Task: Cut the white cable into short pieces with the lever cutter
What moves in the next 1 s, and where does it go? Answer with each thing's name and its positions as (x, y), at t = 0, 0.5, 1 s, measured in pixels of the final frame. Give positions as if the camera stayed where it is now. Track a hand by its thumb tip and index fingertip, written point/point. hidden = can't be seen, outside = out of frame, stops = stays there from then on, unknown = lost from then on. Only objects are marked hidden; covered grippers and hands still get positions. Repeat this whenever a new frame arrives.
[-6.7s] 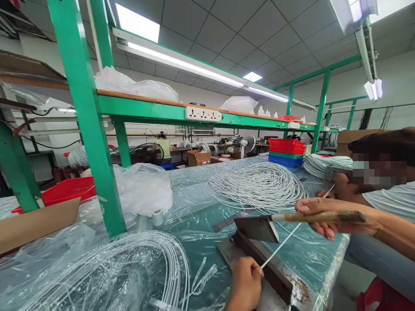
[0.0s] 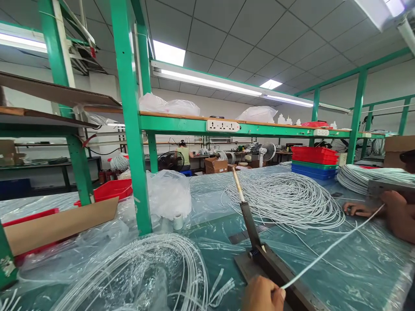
left hand: (283, 290)/(284, 300) (282, 301)/(278, 307) (275, 300)/(280, 304)

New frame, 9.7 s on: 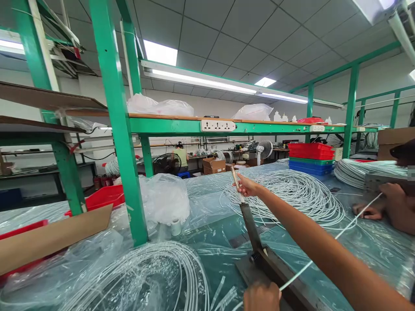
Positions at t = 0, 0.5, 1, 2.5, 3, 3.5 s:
white cable: hidden (292, 277) (287, 279) (287, 281) (273, 281) (255, 272)
lever cutter's blade arm with wooden handle: (244, 206) (294, 228) (311, 253) hidden hidden (295, 232)
right hand: (239, 172)/(234, 186) (312, 204)/(312, 221) (352, 260)/(326, 244) unknown

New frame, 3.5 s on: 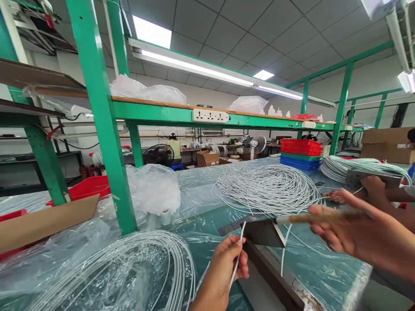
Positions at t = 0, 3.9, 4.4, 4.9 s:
white cable: (237, 257) hidden (273, 275) (294, 249)
lever cutter's blade arm with wooden handle: (279, 221) (233, 200) stops

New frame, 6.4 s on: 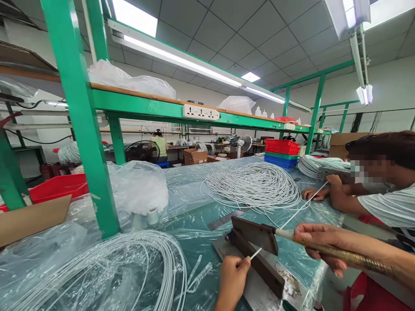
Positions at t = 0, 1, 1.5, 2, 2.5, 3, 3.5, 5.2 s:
white cable: (255, 254) (254, 255) (253, 254) (240, 231) (225, 241) (194, 236) (233, 239) hidden
lever cutter's blade arm with wooden handle: (278, 232) hidden hidden hidden (229, 191) (225, 195) stops
left hand: (249, 255)/(240, 272) (250, 257)/(239, 273) (252, 254)/(240, 273) (240, 230)/(241, 249) (231, 226)/(231, 232) (196, 207)/(195, 210) (216, 211)/(221, 212) unknown

